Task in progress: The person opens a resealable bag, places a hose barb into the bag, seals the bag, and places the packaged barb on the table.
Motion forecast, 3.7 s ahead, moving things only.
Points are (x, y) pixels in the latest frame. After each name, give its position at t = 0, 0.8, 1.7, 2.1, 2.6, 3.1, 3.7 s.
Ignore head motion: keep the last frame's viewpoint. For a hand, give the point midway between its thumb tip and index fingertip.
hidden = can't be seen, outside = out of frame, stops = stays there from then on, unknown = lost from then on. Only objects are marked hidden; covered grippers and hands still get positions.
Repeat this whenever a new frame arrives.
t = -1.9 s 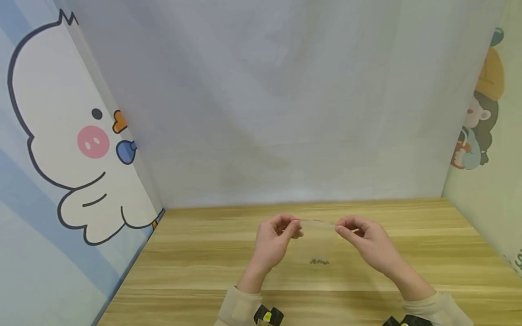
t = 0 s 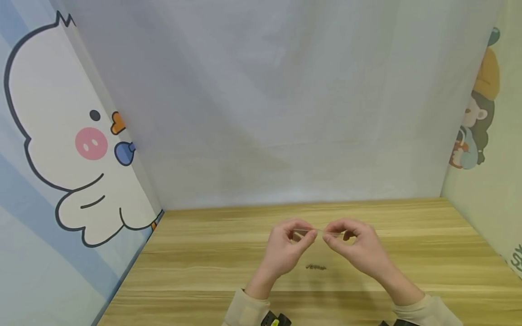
clear resealable bag containing a metal hose barb: (316, 251) (319, 254) (316, 253) (322, 261) (316, 261) (314, 260) (311, 255)
left hand: (311, 229) (314, 234) (301, 227) (303, 236) (300, 238) (295, 233) (291, 251)
right hand: (317, 230) (317, 235) (325, 236) (333, 243) (328, 249) (321, 244) (314, 250)

